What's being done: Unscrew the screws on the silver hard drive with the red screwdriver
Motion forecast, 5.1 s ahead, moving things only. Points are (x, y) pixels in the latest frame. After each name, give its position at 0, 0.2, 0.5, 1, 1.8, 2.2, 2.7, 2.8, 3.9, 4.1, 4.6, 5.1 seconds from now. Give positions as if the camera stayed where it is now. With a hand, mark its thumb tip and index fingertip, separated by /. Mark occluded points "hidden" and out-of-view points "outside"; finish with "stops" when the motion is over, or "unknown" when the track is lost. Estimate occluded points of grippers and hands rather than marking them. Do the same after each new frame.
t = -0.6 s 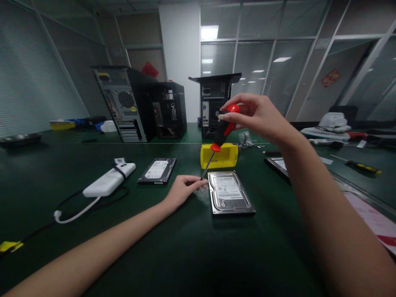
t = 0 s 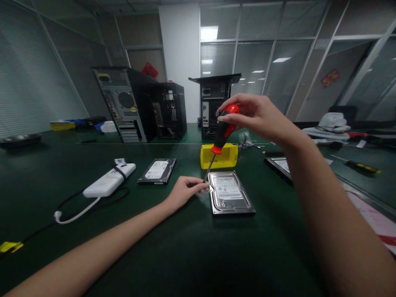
red and black screwdriver: (221, 140) (221, 141) (238, 129) (239, 145) (237, 152) (238, 163) (244, 165) (244, 167) (253, 178) (252, 180) (258, 182) (259, 180)
left hand: (208, 184)/(210, 189) (209, 187)/(211, 185) (203, 172)/(210, 180) (212, 190)/(212, 191) (211, 206)/(218, 198) (211, 195)/(211, 209) (212, 191)/(210, 204) (212, 191)/(210, 202) (211, 192)/(207, 206) unknown
right hand: (221, 121)/(217, 113) (220, 122)/(217, 114) (240, 98)/(237, 94) (246, 104)/(240, 105) (248, 119)/(251, 117) (245, 143)/(248, 134) (240, 163)/(248, 152) (244, 164)/(250, 155) (241, 179)/(247, 171) (239, 184)/(242, 179) (245, 185)/(251, 182) (246, 179)/(251, 179)

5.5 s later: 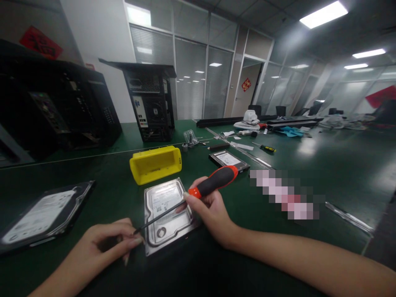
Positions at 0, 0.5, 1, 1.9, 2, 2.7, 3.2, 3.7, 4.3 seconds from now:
red and black screwdriver: (199, 191) (222, 153) (217, 153) (215, 155) stops
left hand: (141, 236)/(136, 252) (144, 231)/(145, 241) (148, 245)/(143, 258) (148, 244)/(145, 256) stops
right hand: (184, 192)/(193, 188) (213, 148)/(214, 154) (211, 150)/(212, 152) (205, 157)/(209, 152) (205, 157)/(208, 152) (203, 159)/(206, 154) stops

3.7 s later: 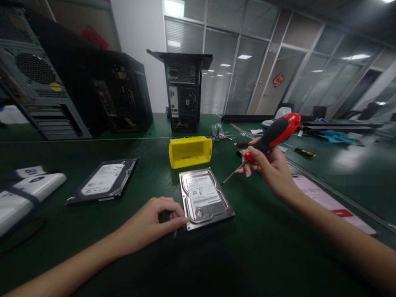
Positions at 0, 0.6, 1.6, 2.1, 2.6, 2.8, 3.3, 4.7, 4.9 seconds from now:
left hand: (190, 221)/(184, 230) (190, 220)/(185, 229) (190, 220)/(184, 229) (190, 220)/(185, 229) (190, 220)/(184, 230) (190, 220)/(184, 230) (190, 220)/(184, 229) (220, 201)/(226, 186) (218, 200)/(224, 187)

